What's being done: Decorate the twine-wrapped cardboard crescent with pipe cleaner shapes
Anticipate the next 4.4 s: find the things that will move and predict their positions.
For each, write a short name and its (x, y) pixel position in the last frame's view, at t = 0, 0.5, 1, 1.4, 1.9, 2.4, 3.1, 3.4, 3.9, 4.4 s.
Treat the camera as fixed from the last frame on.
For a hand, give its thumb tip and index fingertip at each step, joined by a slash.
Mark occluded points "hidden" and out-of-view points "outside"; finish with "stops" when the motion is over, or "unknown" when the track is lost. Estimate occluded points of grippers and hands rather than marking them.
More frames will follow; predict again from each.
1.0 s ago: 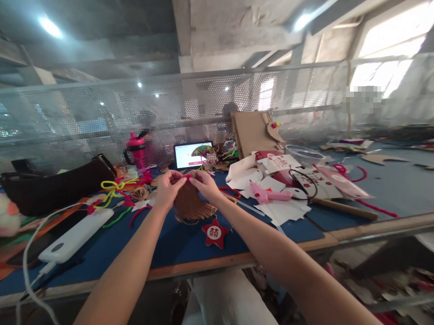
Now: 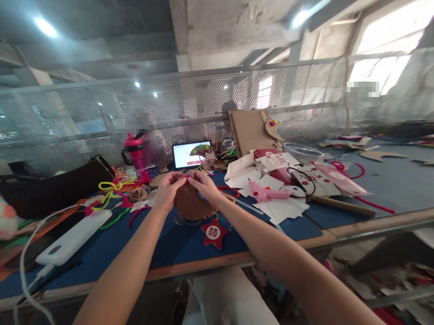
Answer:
twine-wrapped cardboard crescent: (191, 201) (192, 203) (193, 204) (195, 204) (193, 202) (191, 205) (190, 207) (190, 206) (173, 211) (175, 214)
left hand: (187, 178)/(183, 175) (188, 178)/(180, 176) (188, 179)/(181, 177) (193, 180)/(189, 182) (189, 178)/(187, 179) (187, 178)/(185, 182) (187, 177)/(184, 183) (188, 180)/(187, 181) (175, 188)/(173, 192) (171, 187)/(168, 194)
right hand: (189, 178)/(193, 182) (190, 176)/(194, 182) (189, 177)/(192, 182) (191, 176)/(192, 180) (190, 177)/(193, 184) (186, 184)/(189, 189) (187, 184)/(190, 190) (189, 182)/(186, 187) (187, 181)/(189, 184) unknown

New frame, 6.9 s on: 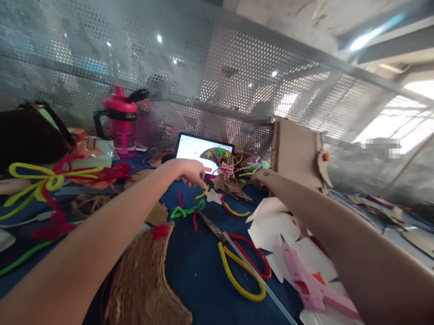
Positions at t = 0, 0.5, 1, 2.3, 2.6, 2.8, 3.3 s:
bundle of pastel pipe cleaners: (254, 169) (254, 169) (251, 165) (245, 173) (253, 151) (253, 146) (257, 150)
left hand: (208, 190)/(199, 188) (207, 183)/(204, 181) (201, 183)/(199, 181) (197, 181)/(195, 179) (197, 181)/(194, 179) (196, 182)/(194, 179) (226, 145)/(219, 139)

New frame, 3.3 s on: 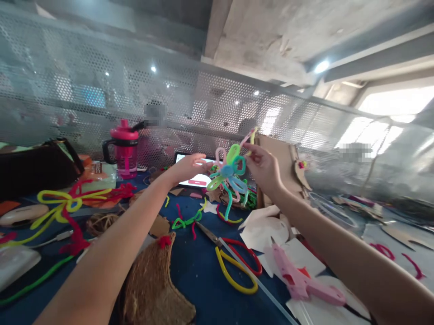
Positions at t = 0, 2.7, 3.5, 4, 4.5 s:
bundle of pastel pipe cleaners: (229, 172) hidden outside outside outside
left hand: (214, 165)/(210, 159) (208, 241)/(202, 239) (186, 217)/(189, 208) (209, 243)/(204, 244) (213, 248)/(212, 252)
right hand: (244, 159)/(240, 145) (247, 270)/(242, 267) (223, 276)/(228, 263) (249, 242)/(240, 232) (248, 246)/(241, 243)

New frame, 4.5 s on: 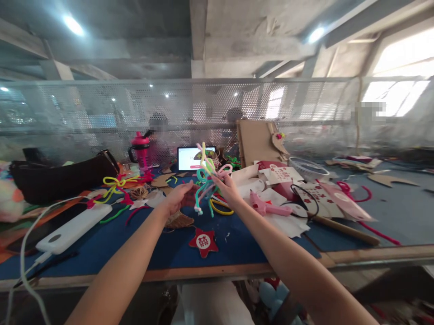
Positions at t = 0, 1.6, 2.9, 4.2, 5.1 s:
bundle of pastel pipe cleaners: (207, 180) (210, 181) (207, 189) (215, 199) (209, 216)
teal pipe cleaner: hidden hidden (208, 246) (181, 231) (167, 220)
light pink pipe cleaner: hidden hidden hidden (207, 248) (224, 260)
left hand: (195, 181)/(199, 188) (206, 187)/(199, 198) (212, 219)/(199, 229) (175, 228)/(156, 254) (160, 212)/(138, 234)
right hand: (212, 176)/(213, 181) (208, 178)/(214, 180) (206, 179)/(211, 186) (212, 205)/(225, 215) (215, 226)/(233, 225)

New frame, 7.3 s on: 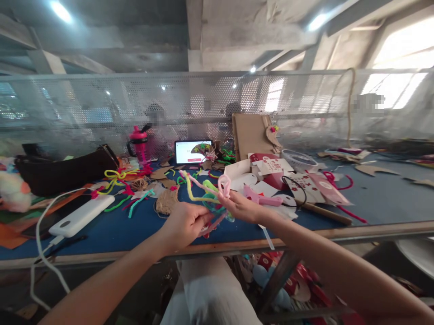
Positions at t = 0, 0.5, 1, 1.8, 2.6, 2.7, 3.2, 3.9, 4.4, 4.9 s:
bundle of pastel pipe cleaners: (212, 195) (207, 204) (206, 223) (232, 187) (228, 192) (228, 192) (224, 183) (220, 183) (218, 181) (242, 162)
light pink pipe cleaner: (216, 223) (212, 251) (210, 260) (216, 219) (206, 219) (205, 218) (211, 213) (209, 216) (211, 208) (182, 225)
left hand: (211, 216)/(206, 230) (207, 224)/(198, 237) (207, 242)/(196, 261) (209, 228)/(204, 242) (189, 225)/(188, 240) (187, 224)/(187, 238) (204, 230)/(200, 246) (216, 225)/(214, 228) (218, 203)/(211, 218) (192, 203)/(196, 215)
right hand: (214, 198)/(216, 210) (212, 233)/(202, 229) (216, 249)/(209, 249) unknown

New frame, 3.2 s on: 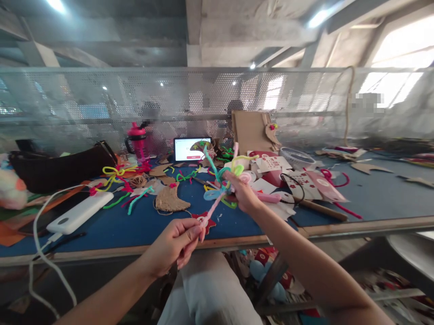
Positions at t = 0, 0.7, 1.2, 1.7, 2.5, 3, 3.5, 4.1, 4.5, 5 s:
bundle of pastel pipe cleaners: (226, 179) (221, 179) (219, 177) (244, 158) (269, 137) (266, 149) (271, 169) stops
light pink pipe cleaner: (212, 209) (210, 212) (211, 204) (183, 221) (179, 179) (182, 182) (181, 185) (174, 172) (183, 172) (186, 168)
left hand: (205, 225)/(201, 241) (216, 220)/(214, 223) (218, 199)/(211, 214) (193, 199)/(196, 211) (184, 167)/(188, 168) (188, 171)/(191, 173) (188, 173)/(192, 175) (170, 163)/(168, 165) (176, 165)/(172, 170) (173, 165)/(173, 167)
right hand: (224, 170)/(226, 181) (218, 176)/(206, 180) (210, 178)/(204, 189) (236, 161)/(237, 167) (282, 145)/(284, 143) (284, 159)/(284, 158) unknown

